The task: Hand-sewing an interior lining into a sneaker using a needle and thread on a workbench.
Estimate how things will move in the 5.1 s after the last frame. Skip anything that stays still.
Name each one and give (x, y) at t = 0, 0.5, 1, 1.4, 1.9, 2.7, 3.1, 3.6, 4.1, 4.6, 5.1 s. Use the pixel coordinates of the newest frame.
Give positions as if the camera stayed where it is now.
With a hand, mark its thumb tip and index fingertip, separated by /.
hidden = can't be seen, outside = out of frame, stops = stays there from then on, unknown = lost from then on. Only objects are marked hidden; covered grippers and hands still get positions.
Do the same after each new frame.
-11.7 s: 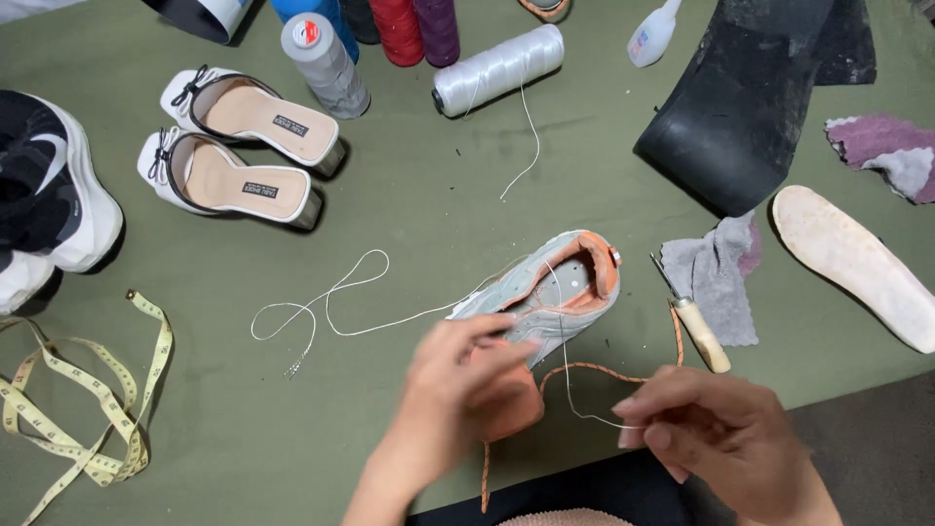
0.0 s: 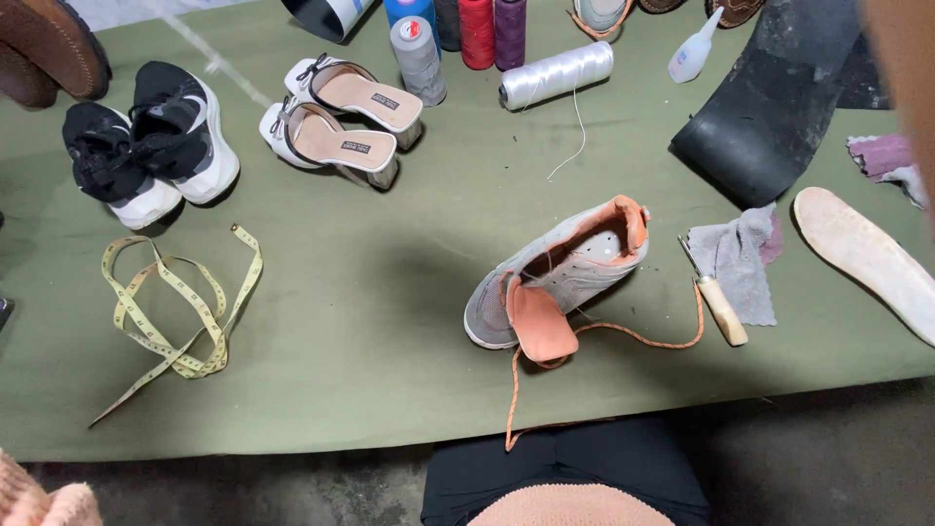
length of white thread: hidden (308, 194) (369, 225) (403, 229) (389, 203) (384, 220) (621, 343) (518, 246) stops

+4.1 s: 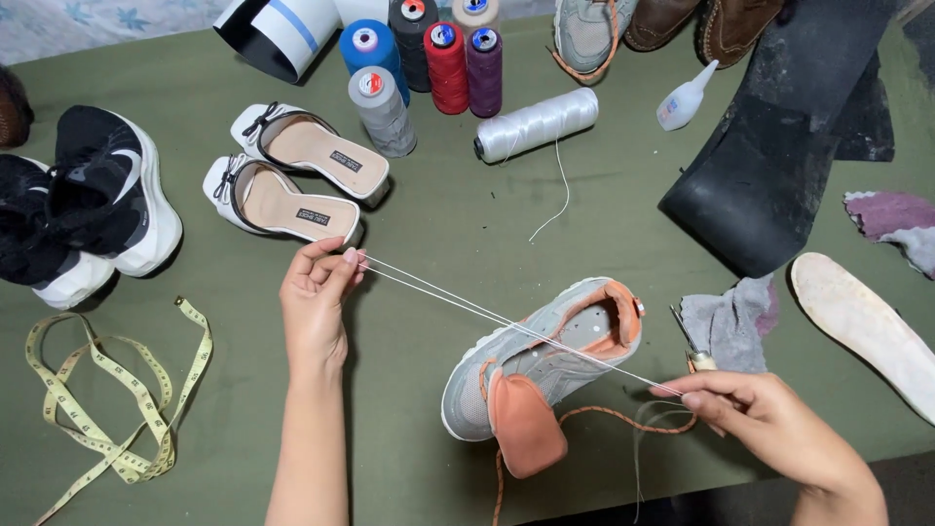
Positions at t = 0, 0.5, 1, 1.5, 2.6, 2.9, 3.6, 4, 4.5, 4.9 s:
length of white thread: (504, 323) (502, 326) (503, 327) (482, 335) (508, 345) (512, 347) (496, 373) (547, 420) stops
left hand: (353, 255)/(341, 245) (342, 250)/(329, 243) (325, 242)/(311, 236) (274, 253)/(259, 249) (258, 281)/(239, 284) (260, 281)/(238, 283) (360, 330)/(331, 309) (549, 423)/(541, 398) (527, 410)/(522, 395) (538, 416)/(534, 399)
right hand: (687, 399)/(655, 396) (700, 412)/(670, 417) (696, 414)/(666, 420) (695, 421)/(664, 427) (769, 411)/(747, 405) (767, 415)/(755, 421) (706, 487)/(677, 449) (549, 444)/(531, 396) (564, 421)/(546, 422) (558, 421)/(541, 417)

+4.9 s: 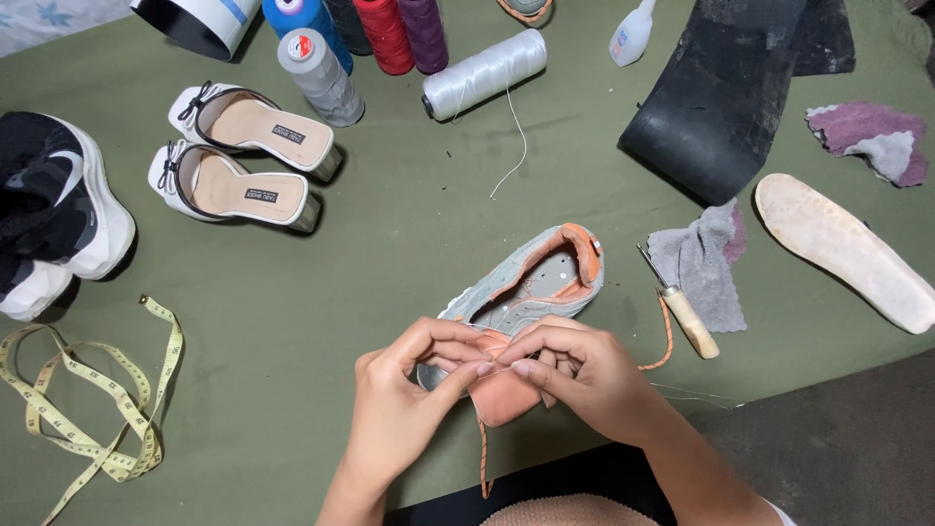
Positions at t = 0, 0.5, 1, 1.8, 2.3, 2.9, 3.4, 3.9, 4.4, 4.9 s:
length of white thread: (497, 365) (504, 366) (511, 360) (683, 360) (663, 354) (657, 360) (663, 361) (662, 362) (655, 366) (653, 370)
left hand: (488, 360)/(481, 344) (497, 359)/(495, 347) (496, 349)/(484, 328) (477, 324)/(465, 290) (477, 308)/(476, 274) (471, 306)/(479, 280) (482, 312)/(480, 283) (475, 315)/(479, 286) (495, 344)/(487, 332) (506, 361)/(509, 365)
right hand: (516, 366)/(501, 365) (505, 370)/(498, 372) (514, 368)/(514, 367) (877, 416)/(857, 375) (520, 284)/(531, 298) (515, 281)/(530, 300) (509, 286)/(520, 301) (510, 293)/(524, 306) (530, 333)/(530, 338) (524, 372)/(524, 364)

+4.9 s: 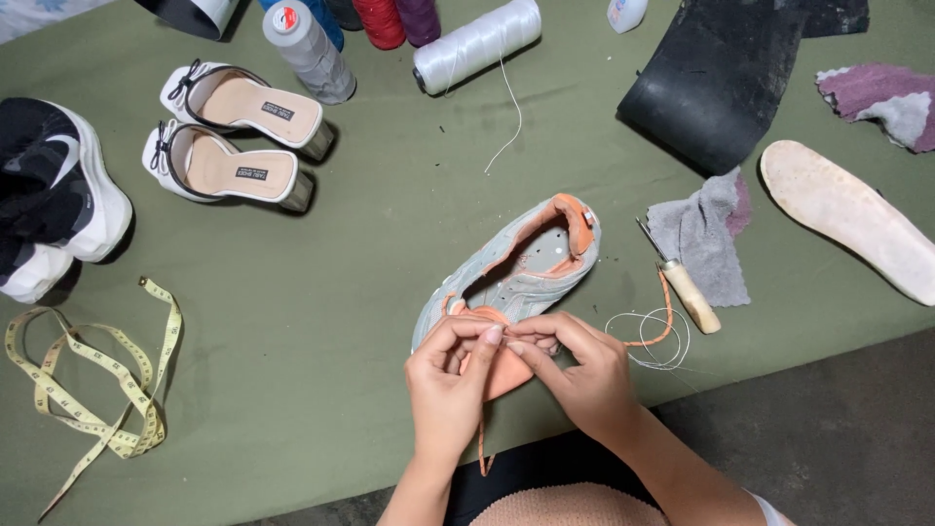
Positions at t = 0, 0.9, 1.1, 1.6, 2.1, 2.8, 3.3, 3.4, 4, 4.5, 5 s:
length of white thread: (646, 338) (545, 378) (569, 382) (602, 446) (542, 399) (587, 327) (588, 320) (582, 326) (580, 343) (554, 332) (519, 331)
wooden-handled awl: (684, 288) (684, 288) (684, 288) (684, 288) (684, 288) (684, 288) (684, 288) (684, 288) (679, 275) (605, 341) (590, 331)
left hand: (496, 331)/(499, 336) (512, 382)/(519, 411) (504, 402)/(507, 440) (387, 395)/(379, 422) (534, 405)/(540, 415) (456, 351)/(456, 370) (438, 341)/(450, 350) (436, 339)/(448, 344) (437, 321)/(435, 333) (439, 321)/(443, 334) (454, 313)/(453, 332)
right hand: (514, 342)/(514, 334) (574, 358)/(566, 370) (628, 357)/(619, 365) (819, 458)/(830, 483) (574, 440)/(553, 371) (739, 287)/(715, 303) (747, 302)/(722, 317) (720, 331)/(696, 343) (677, 283)/(690, 269) (610, 352)/(595, 326) (583, 343)/(567, 319)

